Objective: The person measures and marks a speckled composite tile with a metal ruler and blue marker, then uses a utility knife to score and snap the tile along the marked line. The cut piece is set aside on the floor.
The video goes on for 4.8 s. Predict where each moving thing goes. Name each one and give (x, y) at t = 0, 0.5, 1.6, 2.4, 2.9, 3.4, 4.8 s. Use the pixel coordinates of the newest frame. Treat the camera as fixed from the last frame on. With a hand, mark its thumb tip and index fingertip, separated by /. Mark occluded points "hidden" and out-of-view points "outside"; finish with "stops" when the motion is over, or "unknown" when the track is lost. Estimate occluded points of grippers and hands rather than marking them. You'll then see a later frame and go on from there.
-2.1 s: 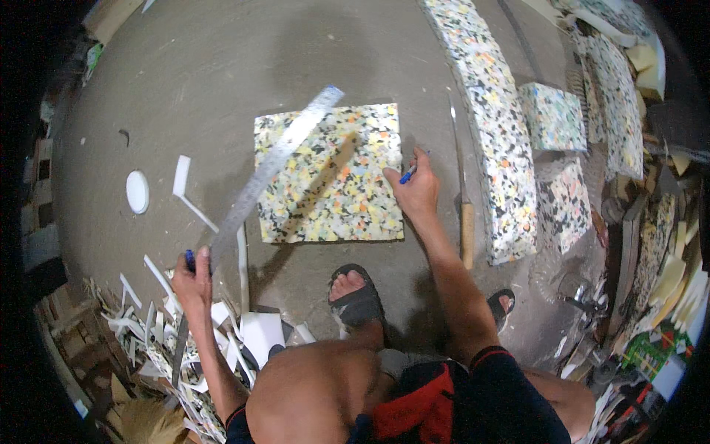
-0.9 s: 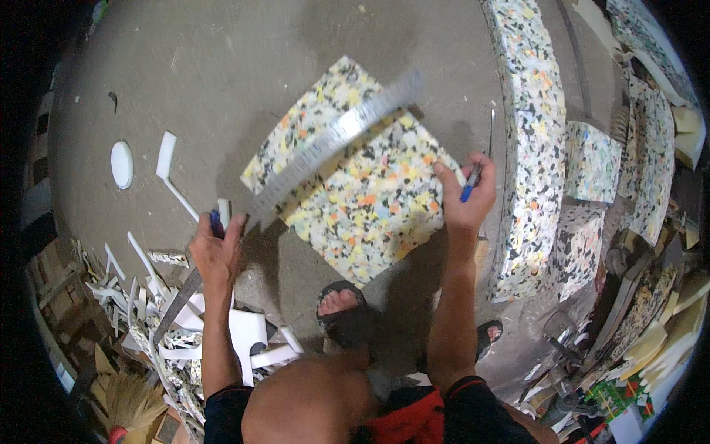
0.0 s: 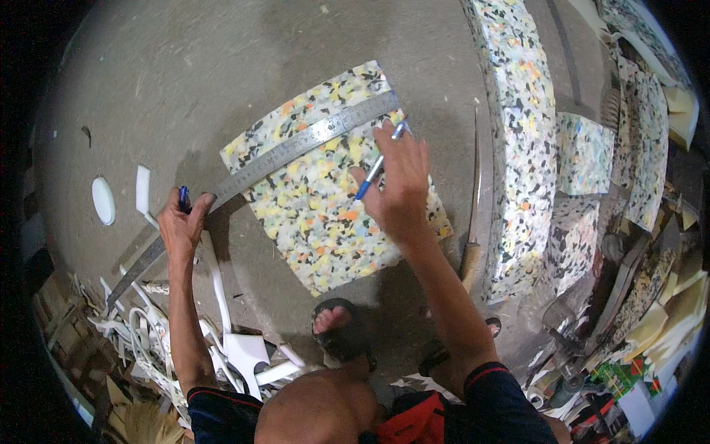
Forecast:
blue and silver marker: (377, 164) (363, 151) (362, 149) (372, 110) (308, 89) stops
blue marker cap: (183, 198) (184, 202) (189, 191) (194, 178) stops
left hand: (206, 194)/(183, 212) (207, 197)/(185, 214) (211, 190)/(191, 202) (220, 184)/(198, 196) stops
right hand: (356, 173)/(381, 131) (341, 166)/(359, 121) (342, 163)/(358, 120) (341, 112)/(336, 95) (290, 112)/(295, 110) stops

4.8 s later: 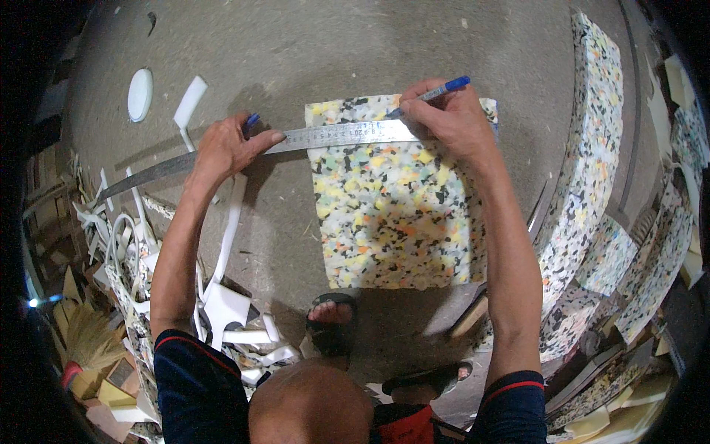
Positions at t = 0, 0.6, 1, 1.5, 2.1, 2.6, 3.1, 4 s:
long metal ruler: (291, 140) (296, 134) (229, 181) (251, 242) (256, 245) (223, 270) (231, 267) (229, 253)
blue and silver marker: (430, 94) (440, 88) (569, 173) (554, 209) (532, 252) (523, 191) (528, 213) hidden
blue marker cap: (252, 120) (258, 117) (300, 141) (308, 179) (318, 220) (284, 237) (286, 234) hidden
left hand: (278, 137)/(249, 138) (284, 132)/(254, 133) (323, 178)/(285, 156) (347, 255)/(309, 226) (345, 248)/(309, 225) (330, 262)/(288, 225) (320, 260)/(282, 230) (299, 243)/(269, 225)
right hand: (405, 104)/(405, 103) (416, 93)/(414, 95) (554, 157)/(553, 139) (531, 212)/(543, 201) (525, 241)/(538, 226) (521, 189)/(536, 173) (510, 215)/(527, 199) (568, 244)/(571, 229)

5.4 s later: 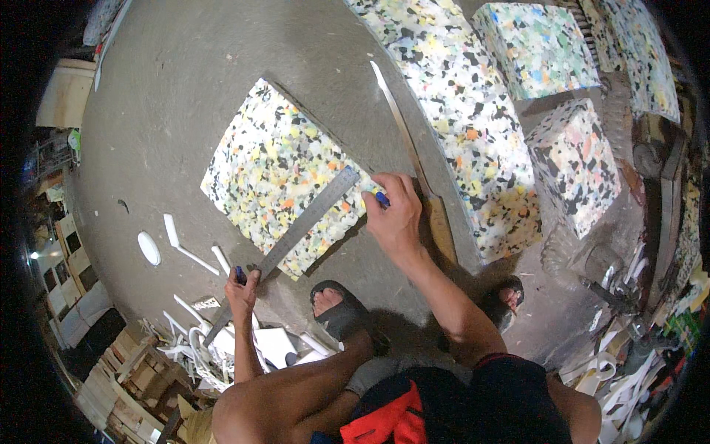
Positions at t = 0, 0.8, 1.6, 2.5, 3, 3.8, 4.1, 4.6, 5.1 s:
long metal ruler: (273, 258) (273, 262) (277, 256) (277, 254) (277, 256) (280, 256) (266, 280) (175, 235) (254, 144)
blue and silver marker: (377, 195) (380, 172) (307, 191) (310, 185) (310, 188) (312, 183) (328, 188) (361, 269) (395, 235)
blue marker cap: (240, 274) (246, 269) (247, 261) (248, 261) (248, 262) (251, 262) (253, 271) (219, 247) (258, 211)
left hand: (256, 270)/(245, 279) (263, 265)/(250, 274) (268, 261)/(255, 271) (269, 260)/(255, 271) (269, 262)/(256, 272) (273, 264)/(258, 273) (269, 275)/(254, 269) (239, 251)/(207, 244) (276, 207)/(264, 211)
right hand: (368, 193)/(377, 177) (368, 174)/(374, 161) (294, 199)/(305, 203) (300, 205)/(307, 197) (302, 207)/(307, 197) (303, 200)/(308, 192) (310, 200)/(307, 189) (341, 266)/(334, 244) (376, 237)/(384, 215)

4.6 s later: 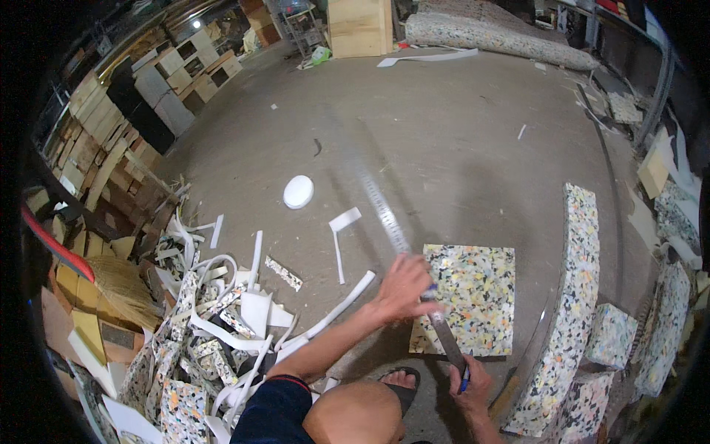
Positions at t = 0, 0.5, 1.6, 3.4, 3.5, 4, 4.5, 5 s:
long metal ruler: (399, 244) (467, 267) (453, 277) (448, 294) (449, 294) (447, 289) (452, 283) (455, 285)
blue and silver marker: (464, 380) (476, 382) (427, 403) (423, 403) (424, 403) (424, 402) (424, 406) (489, 323)
blue marker cap: (429, 291) (417, 294) (444, 270) (445, 270) (445, 269) (442, 270) (447, 276) (452, 278)
left hand: (440, 307)/(423, 280) (433, 306)/(417, 297) (449, 292)/(450, 254) (446, 296)/(453, 253) (446, 295)/(453, 253) (444, 295)/(449, 253) (448, 297)/(454, 256) (445, 311)/(449, 265)
right hand: (454, 370)/(466, 356) (467, 374)/(480, 368) (417, 396)/(436, 388) (413, 397)/(431, 388) (414, 397)/(432, 388) (415, 396)/(432, 388) (416, 398)/(432, 390) (482, 321)/(490, 310)

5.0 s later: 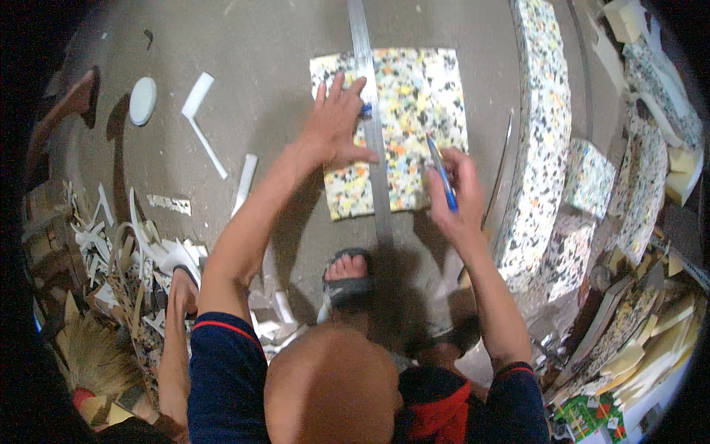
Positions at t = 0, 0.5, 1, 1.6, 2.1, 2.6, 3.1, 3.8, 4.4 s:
long metal ruler: (373, 117) (373, 117) (376, 139) (375, 138) (373, 117) (373, 127) (375, 113) (481, 121) (481, 121)
blue and silver marker: (442, 172) (388, 73) (401, 185) (404, 181) (387, 28) (390, 72) (385, 243) (492, 233) (459, 207)
blue marker cap: (366, 109) (368, 114) (367, 109) (367, 112) (368, 116) (363, 109) (324, 100) (368, 184) (400, 200)
left hand: (371, 157)/(356, 92) (374, 164)/(356, 109) (372, 154)/(356, 104) (372, 159)/(355, 104) (374, 162)/(355, 115) (373, 159)/(360, 109) (338, 110)/(324, 92) (368, 191)/(369, 174) (393, 210)/(400, 191)
right hand: (430, 171)/(438, 151) (383, 74)/(385, 60) (398, 185)/(396, 164) (398, 186)/(406, 188) (379, 32)/(388, 38) (380, 71)/(381, 59) (375, 249)/(389, 232) (481, 228)/(495, 220) (479, 202)/(465, 193)

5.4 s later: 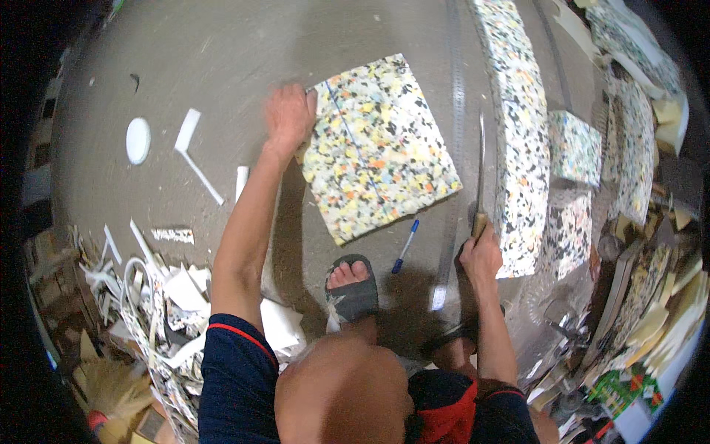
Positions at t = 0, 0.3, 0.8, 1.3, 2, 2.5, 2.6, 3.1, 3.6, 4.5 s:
long knife with wooden handle: (480, 205) (433, 214) (373, 191) (367, 184) (359, 192) (337, 160) (328, 150) (336, 160) (341, 173) (355, 196)
left hand: (313, 95)/(298, 94) (308, 107)/(295, 110) (306, 99)/(293, 102) (300, 88)/(290, 92) (301, 103)/(294, 116) (298, 103)/(291, 113) (298, 102)/(291, 113) (297, 104)/(292, 115) (295, 106)/(286, 117) (297, 105)/(285, 116)
right hand: (473, 241)/(489, 225) (435, 242)/(445, 208) (398, 235)/(398, 197) (388, 227)/(387, 188) (388, 232)/(379, 197) (365, 197)/(357, 162) (356, 185)/(349, 151) (363, 197)/(354, 161) (371, 209)/(363, 172) (389, 235)/(377, 197)

